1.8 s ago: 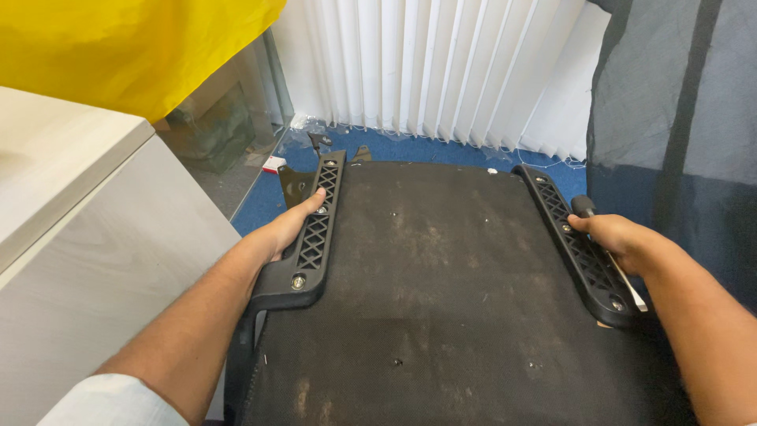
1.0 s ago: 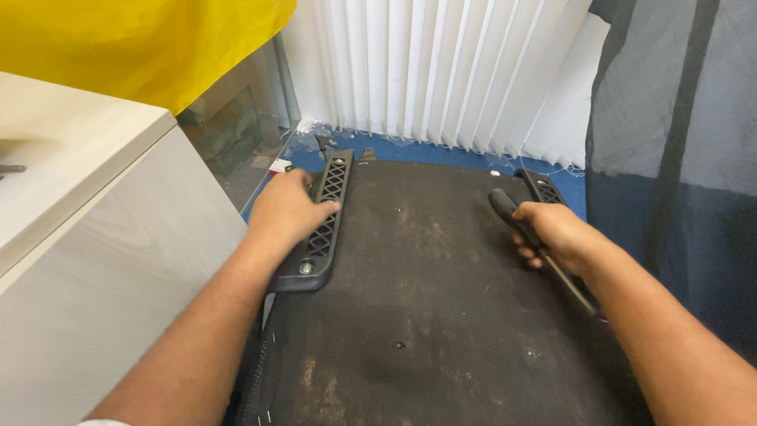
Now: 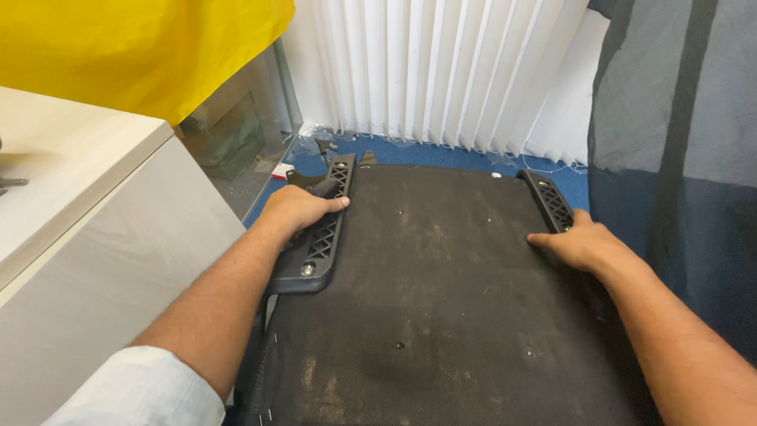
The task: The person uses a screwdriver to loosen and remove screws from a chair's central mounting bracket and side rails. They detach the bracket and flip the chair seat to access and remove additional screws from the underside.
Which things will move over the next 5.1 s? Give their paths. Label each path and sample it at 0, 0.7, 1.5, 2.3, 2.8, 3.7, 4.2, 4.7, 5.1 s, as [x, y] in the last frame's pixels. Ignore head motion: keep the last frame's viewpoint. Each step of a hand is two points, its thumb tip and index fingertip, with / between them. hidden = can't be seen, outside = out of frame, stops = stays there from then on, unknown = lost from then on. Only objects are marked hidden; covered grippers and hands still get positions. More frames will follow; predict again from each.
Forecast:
black chair seat with armrests: [438, 296] [449, 292] [452, 278] [452, 244] [468, 244] [468, 231] [504, 234] [458, 244] [441, 242]
black-handled screwdriver: [310, 189] [297, 219] [291, 199] [327, 213] [360, 227] [299, 196] [361, 215] [444, 307] [543, 379]
left hand: [345, 204]/[311, 217] [331, 191]/[325, 211] [325, 191]/[332, 199] [350, 146]/[341, 171] [377, 165]/[367, 183] [333, 180]/[336, 197] [400, 223]/[380, 229] [510, 348]/[497, 298] [574, 411]/[570, 372]
right hand: [532, 236]/[574, 217] [534, 213]/[553, 231] [350, 351]/[390, 268] [407, 251]/[392, 179] [468, 253]/[430, 182] [407, 183]/[445, 184] [472, 172]/[491, 195] [543, 196]/[549, 219] [550, 218]/[583, 190]

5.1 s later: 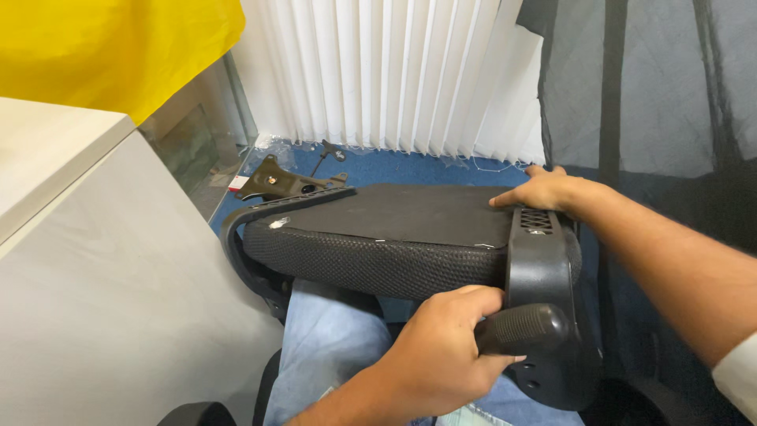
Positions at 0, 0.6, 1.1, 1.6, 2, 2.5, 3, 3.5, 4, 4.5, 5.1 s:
black chair seat with armrests: [402, 231] [408, 227] [416, 227] [431, 255] [437, 265] [440, 284] [445, 287] [424, 288] stops
black-handled screwdriver: [497, 336] [332, 157] [307, 171] [293, 243] [299, 257] [289, 292] [312, 223] [349, 234] [386, 188] [358, 142] [339, 137]
left hand: [524, 360]/[519, 327] [320, 176]/[314, 167] [308, 197]/[293, 190] [299, 264]/[274, 266] [300, 283]/[275, 285] [289, 323]/[257, 326] [325, 260]/[294, 232] [374, 258]/[376, 221] [301, 233]/[295, 216] [298, 180]/[302, 207] [291, 198]/[300, 211]
right hand: [501, 204]/[529, 178] [508, 198]/[511, 192] [523, 205]/[534, 179] [549, 241]/[539, 193] [557, 258]/[547, 207] [566, 266]/[549, 219] [537, 236]/[549, 207] [415, 180]/[407, 198] [416, 139]/[423, 136] [367, 96]/[402, 86] [344, 95]/[371, 76]

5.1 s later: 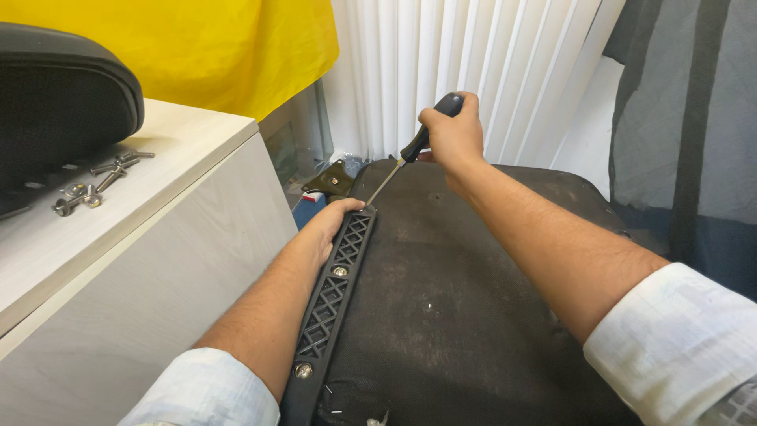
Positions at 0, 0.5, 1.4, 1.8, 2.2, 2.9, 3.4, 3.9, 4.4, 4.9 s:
black-handled screwdriver: [413, 150] [400, 136] [377, 140] [370, 141] [365, 140] [358, 140] [355, 141] [359, 143] [359, 141] [365, 138]
silver screw: [363, 211] [363, 211] [347, 208] [349, 209] [349, 209] [352, 209] [349, 210] [352, 213] [352, 211] [356, 208]
left hand: [362, 204]/[368, 216] [349, 199]/[358, 212] [347, 197]/[356, 209] [346, 188]/[353, 211] [350, 193]/[357, 215] [349, 194]/[358, 216] [351, 191]/[358, 214] [349, 192]/[359, 212] [340, 195]/[321, 215] [358, 201]/[352, 203]
right hand: [423, 115]/[446, 100] [410, 101]/[430, 78] [374, 102]/[402, 74] [364, 104]/[389, 66] [354, 112]/[375, 72] [347, 117]/[358, 78] [330, 100]/[362, 91] [343, 101]/[361, 91] [346, 103]/[366, 96] [352, 99]/[374, 87]

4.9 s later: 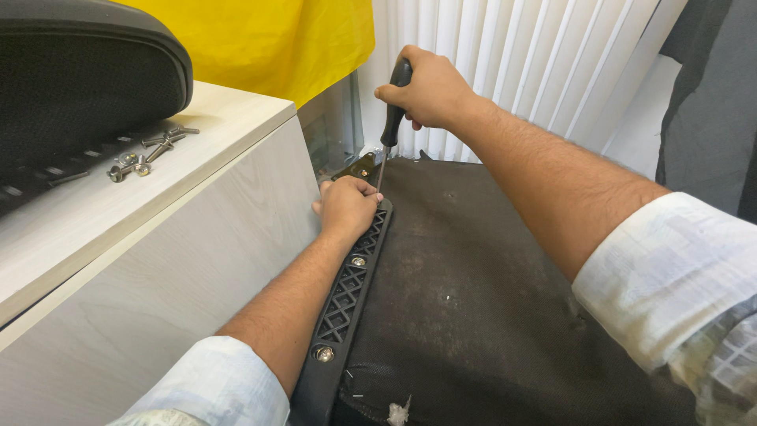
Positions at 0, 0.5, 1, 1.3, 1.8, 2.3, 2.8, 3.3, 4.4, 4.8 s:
black-handled screwdriver: [390, 133] [388, 131] [382, 131] [381, 131] [377, 133] [383, 133] [385, 133] [384, 136] [376, 131] [374, 134]
left hand: [381, 197]/[375, 198] [383, 168]/[392, 163] [381, 165]/[392, 171] [383, 168]/[394, 172] [384, 171]/[389, 174] [353, 201]/[370, 185] [361, 199]/[371, 193] [364, 200]/[370, 195] [361, 195]/[373, 188] [359, 192]/[369, 189]
right hand: [379, 94]/[402, 82] [378, 95]/[391, 80] [362, 83]/[389, 87] [369, 86]/[389, 87] [365, 99]/[366, 74] [366, 101]/[381, 70] [368, 96]/[391, 68] [377, 103]/[370, 77] [370, 95]/[368, 60] [355, 95]/[358, 70]

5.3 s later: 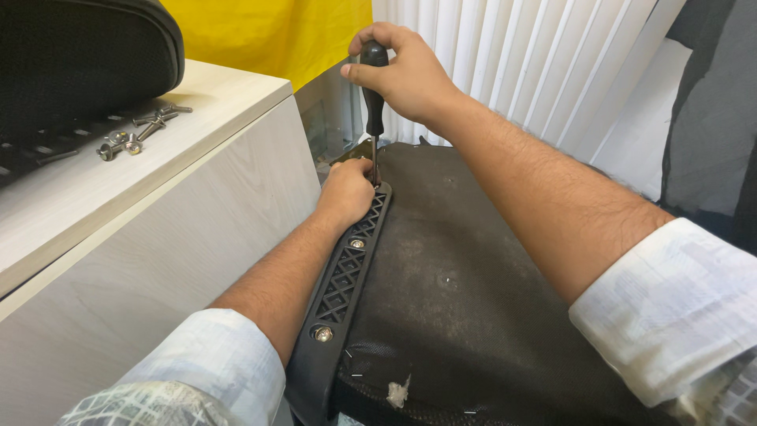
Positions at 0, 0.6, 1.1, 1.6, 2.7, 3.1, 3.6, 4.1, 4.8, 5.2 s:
right hand: [356, 78]/[357, 56] [351, 63]/[361, 47] [356, 67]/[352, 48] [358, 73]/[355, 36] [364, 69]/[358, 34] [355, 68]/[364, 41] [359, 64]/[367, 45] [368, 63]/[369, 56] [359, 66]/[366, 46] [374, 57]/[375, 42]

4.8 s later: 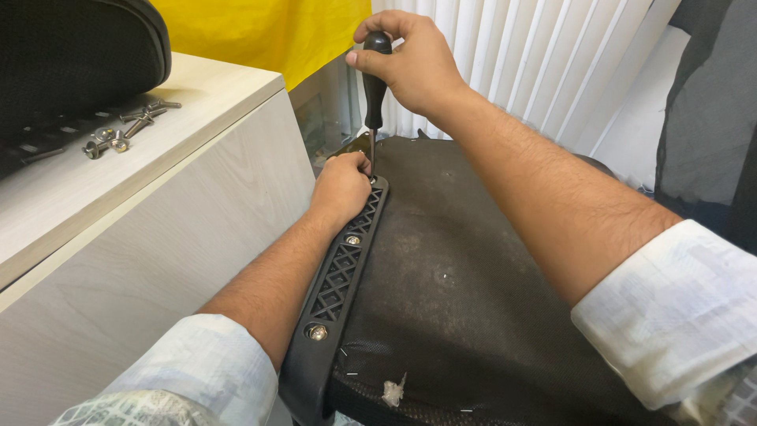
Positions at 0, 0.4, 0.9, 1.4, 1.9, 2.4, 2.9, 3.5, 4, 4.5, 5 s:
right hand: [357, 60]/[363, 39] [371, 50]/[373, 35] [378, 54]/[368, 35] [377, 62]/[367, 37] [371, 69]/[373, 30] [364, 66]/[376, 43] [364, 65]/[371, 45] [360, 62]/[367, 35] [351, 69]/[361, 37] [360, 63]/[374, 34] [360, 63]/[363, 36]

